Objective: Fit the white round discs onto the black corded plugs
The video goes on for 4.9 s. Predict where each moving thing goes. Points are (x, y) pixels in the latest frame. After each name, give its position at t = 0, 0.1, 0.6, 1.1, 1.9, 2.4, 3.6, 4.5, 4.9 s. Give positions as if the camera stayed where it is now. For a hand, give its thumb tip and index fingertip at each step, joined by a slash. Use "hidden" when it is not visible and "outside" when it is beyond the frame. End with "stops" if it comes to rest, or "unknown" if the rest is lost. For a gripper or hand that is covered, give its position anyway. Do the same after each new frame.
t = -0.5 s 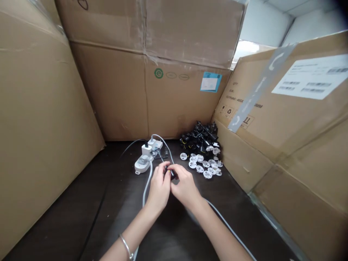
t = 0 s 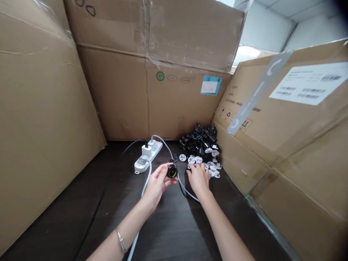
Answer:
black corded plug: (172, 170) (174, 170) (170, 171) (169, 167) (171, 167) (172, 164) stops
white round disc: hidden hidden (190, 162) (176, 171) (175, 171) (174, 171) (173, 169) (174, 170) (171, 169)
left hand: (170, 166)/(174, 165) (171, 167)/(174, 165) (169, 167)/(170, 163) (167, 163)/(167, 162) (173, 169)/(173, 166) (173, 171)/(173, 165) (174, 173)/(174, 164) (173, 174)/(174, 162) (171, 170)/(173, 163)
right hand: (190, 171)/(189, 167) (191, 170)/(188, 169) (189, 162)/(189, 161) (177, 171)/(177, 167) (176, 170)/(180, 167) (177, 168)/(174, 162) (179, 168)/(174, 162) (177, 166)/(174, 162) (178, 170)/(173, 160)

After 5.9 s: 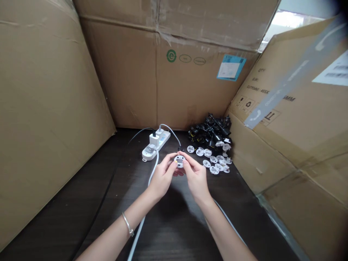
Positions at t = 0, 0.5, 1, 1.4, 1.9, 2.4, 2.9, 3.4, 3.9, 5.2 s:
black corded plug: (179, 153) (181, 148) (181, 155) (179, 153) (180, 152) (181, 151) (180, 153) (178, 152) (179, 152) (172, 150)
white round disc: (179, 161) (179, 157) (180, 164) (176, 160) (178, 160) (179, 164) (178, 163) (178, 167) (180, 165) (174, 167)
left hand: (178, 161)/(180, 155) (180, 161)/(181, 152) (182, 167)/(182, 157) (177, 159)/(179, 155) (178, 163)/(178, 156) (181, 168)/(182, 156) (185, 168)/(180, 155) (188, 173)/(186, 159) (189, 174)/(185, 153) (174, 155)/(169, 144)
right hand: (183, 159)/(179, 152) (185, 156)/(180, 149) (186, 159)/(181, 157) (181, 160)/(179, 153) (180, 163)/(179, 152) (184, 159)/(179, 152) (184, 160)/(178, 152) (178, 166)/(177, 160) (183, 159)/(179, 157) (176, 172)/(172, 163)

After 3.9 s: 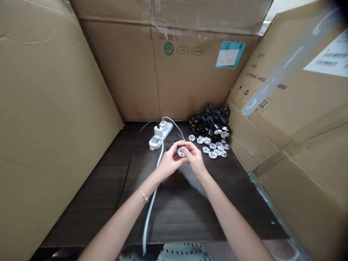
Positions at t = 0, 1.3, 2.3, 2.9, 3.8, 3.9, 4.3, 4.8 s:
black corded plug: (180, 141) (174, 140) (120, 108) (127, 129) stops
white round disc: (181, 152) (176, 154) hidden hidden hidden (125, 138) stops
black corded plug: hidden hidden hidden hidden hidden hidden (223, 119) (211, 113)
left hand: (189, 159)/(185, 142) (176, 144)/(172, 135) (128, 120)/(125, 109) (132, 136)/(127, 133) (139, 125)/(139, 120) (159, 135)/(161, 129) (172, 151)/(177, 147) (172, 151)/(178, 150)
right hand: (183, 147)/(180, 145) (178, 157)/(174, 151) (179, 160)/(184, 150) (186, 152)/(186, 144) (227, 118)/(228, 110) (222, 119)/(224, 113) (216, 124)/(218, 122) (215, 113)/(212, 118)

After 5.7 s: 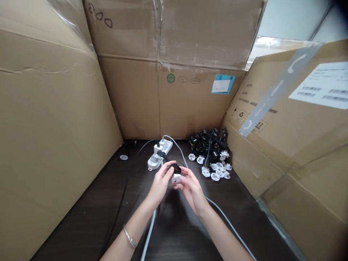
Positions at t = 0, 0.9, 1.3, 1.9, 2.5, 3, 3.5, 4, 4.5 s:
black corded plug: (173, 167) (174, 166) (175, 166) (178, 165) (178, 166) (182, 167) stops
white round disc: (176, 178) (184, 174) (180, 175) (180, 172) (182, 175) (185, 178) (183, 176) (184, 177) (181, 180)
left hand: (175, 167)/(176, 163) (174, 166)/(177, 160) (178, 169)/(180, 162) (182, 174)/(181, 161) (183, 178)/(184, 165) (187, 180)/(189, 167) (186, 179)/(186, 164) (183, 175)/(185, 164) (180, 173)/(184, 167)
right hand: (181, 176)/(180, 169) (188, 175)/(188, 175) (185, 174)/(186, 175) (189, 172)/(191, 169) (186, 171)/(184, 163) (186, 173)/(182, 172) (186, 172)/(181, 169) (186, 172)/(180, 169) (183, 174)/(178, 171)

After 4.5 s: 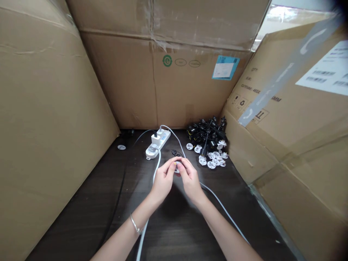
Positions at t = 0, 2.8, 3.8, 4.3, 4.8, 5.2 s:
black corded plug: (177, 158) (176, 159) (172, 157) (173, 155) (174, 157) (164, 148)
left hand: (176, 162)/(180, 157) (178, 164)/(182, 162) (173, 162)/(179, 158) (177, 165)/(176, 151) (178, 167)/(179, 154) (165, 157)/(157, 146)

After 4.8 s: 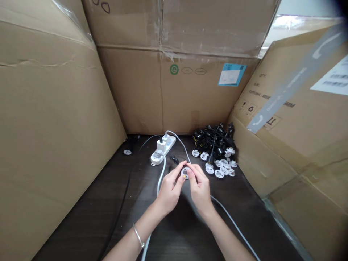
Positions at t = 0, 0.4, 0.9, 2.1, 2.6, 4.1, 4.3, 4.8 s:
black corded plug: (181, 164) (170, 155) (128, 140) hidden (129, 148) stops
white round disc: (185, 173) hidden hidden hidden (124, 154) stops
black corded plug: (211, 159) (211, 159) (213, 156) (211, 155) (195, 163) (192, 165) (192, 167) (191, 168)
white round disc: (209, 168) (209, 168) hidden (203, 162) (186, 170) stops
left hand: (185, 175)/(186, 162) (171, 164)/(164, 152) (133, 145)/(133, 139) (145, 143)/(144, 139) (191, 175)/(186, 160) (192, 174)/(186, 163) (191, 173)/(186, 163) (193, 175)/(189, 165)
right hand: (190, 170)/(184, 164) (184, 178)/(187, 161) (211, 160)/(212, 152) (215, 154)/(215, 151) (201, 162)/(202, 155) (197, 163)/(196, 161) (192, 167)/(193, 162) (194, 167)/(192, 164)

